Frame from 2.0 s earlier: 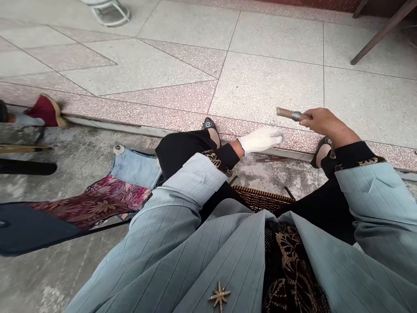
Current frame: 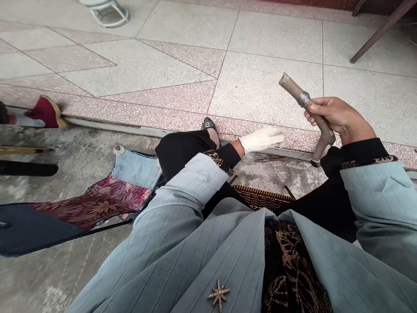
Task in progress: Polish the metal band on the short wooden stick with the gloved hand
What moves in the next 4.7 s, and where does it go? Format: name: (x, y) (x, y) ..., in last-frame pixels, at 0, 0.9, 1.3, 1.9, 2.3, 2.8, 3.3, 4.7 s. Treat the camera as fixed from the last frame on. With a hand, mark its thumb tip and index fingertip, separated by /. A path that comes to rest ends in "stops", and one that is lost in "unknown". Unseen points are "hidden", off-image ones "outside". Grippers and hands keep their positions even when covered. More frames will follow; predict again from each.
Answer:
short bent wooden stick with metal band: (307, 103) (305, 107) (302, 108) (302, 106) (292, 151) (303, 105) (291, 143) (303, 107)
right hand: (306, 110)/(305, 114) (305, 115)/(301, 116) (301, 113)/(303, 117) (302, 115)/(301, 116) (300, 151)/(293, 150) (300, 110)/(300, 112) (296, 147)/(294, 146) (302, 113)/(301, 115)

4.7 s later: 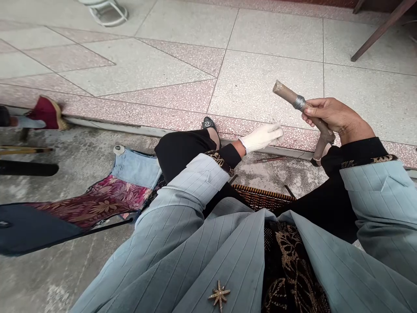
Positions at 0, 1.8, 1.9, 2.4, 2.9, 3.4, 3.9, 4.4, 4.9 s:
short bent wooden stick with metal band: (303, 105) (291, 150) (296, 128) (299, 111) (292, 143) (300, 108) (289, 144) (292, 124) (290, 138)
left hand: (285, 131)/(282, 141) (279, 144)/(277, 147) (281, 138)/(279, 144) (285, 144)/(279, 150) (279, 139)/(276, 141) (284, 140)/(279, 146) (280, 145)/(276, 148) (282, 141)/(279, 147) (277, 141)/(274, 141)
right hand: (302, 112)/(301, 114) (298, 145)/(293, 141) (300, 134)/(294, 132) (298, 118)/(298, 117) (297, 145)/(294, 142) (299, 112)/(297, 116) (295, 148)/(295, 147) (292, 131)/(286, 130) (296, 143)/(293, 142)

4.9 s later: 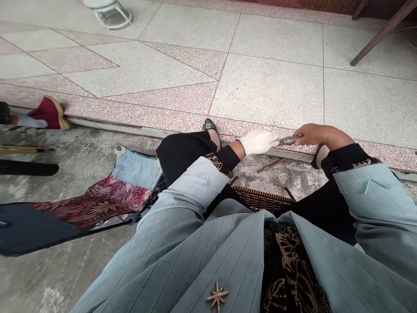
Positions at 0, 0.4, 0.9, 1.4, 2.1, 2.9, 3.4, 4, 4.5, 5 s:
short bent wooden stick with metal band: (289, 141) (302, 108) (286, 158) (283, 136) (298, 158) (295, 146) (294, 133) (302, 138) (291, 159) (288, 147)
left hand: (277, 143)/(274, 144) (277, 143)/(275, 145) (272, 144)/(268, 146) (267, 159)/(264, 161) (271, 158)/(269, 158) (276, 155)/(273, 154) (276, 162)/(272, 158) (279, 159)/(277, 158) (275, 165)/(274, 164) (272, 153)/(270, 155)
right hand: (295, 145)/(293, 144) (304, 114)/(301, 116) (294, 162)/(288, 160) (281, 143)/(275, 135) (300, 171)/(286, 160) (296, 158)/(285, 148) (295, 141)/(294, 135) (301, 148)/(297, 145) (296, 162)/(294, 159) (292, 157)/(288, 154)

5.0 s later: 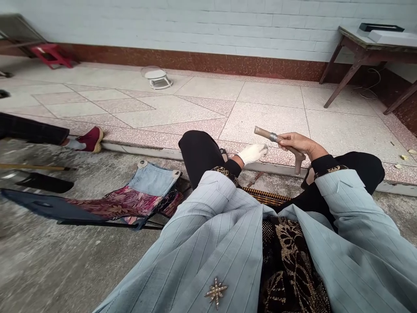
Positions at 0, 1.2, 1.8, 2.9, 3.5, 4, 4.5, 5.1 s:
short bent wooden stick with metal band: (276, 138) (282, 129) (277, 166) (276, 163) (280, 147) (280, 132) (279, 141) (277, 146)
right hand: (279, 144)/(277, 144) (284, 137)/(281, 133) (287, 168)/(279, 166) (288, 165)/(278, 163) (285, 153)/(283, 149) (283, 139)/(282, 138) (284, 148)/(283, 144) (285, 154)/(275, 151)

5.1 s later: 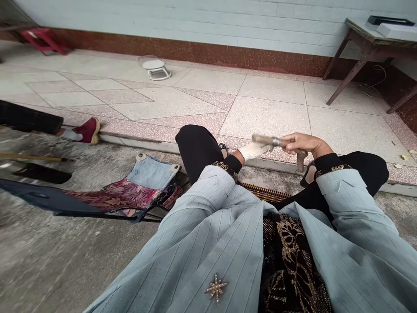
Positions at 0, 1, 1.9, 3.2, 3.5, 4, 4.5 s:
short bent wooden stick with metal band: (278, 143) (280, 139) (289, 127) (282, 147) (282, 139) (284, 141) (285, 128)
right hand: (286, 151)/(276, 148) (287, 150)/(277, 144) (289, 134)/(288, 130) (290, 153)/(286, 149) (289, 148)/(278, 142) (289, 148)/(287, 144) (288, 136)/(283, 132)

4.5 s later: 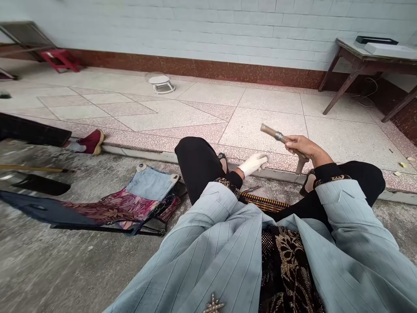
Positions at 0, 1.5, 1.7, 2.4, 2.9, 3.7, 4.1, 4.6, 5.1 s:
short bent wooden stick with metal band: (281, 137) hidden (279, 145) (277, 151) (281, 152) (284, 137) (278, 172) (280, 143) (279, 173)

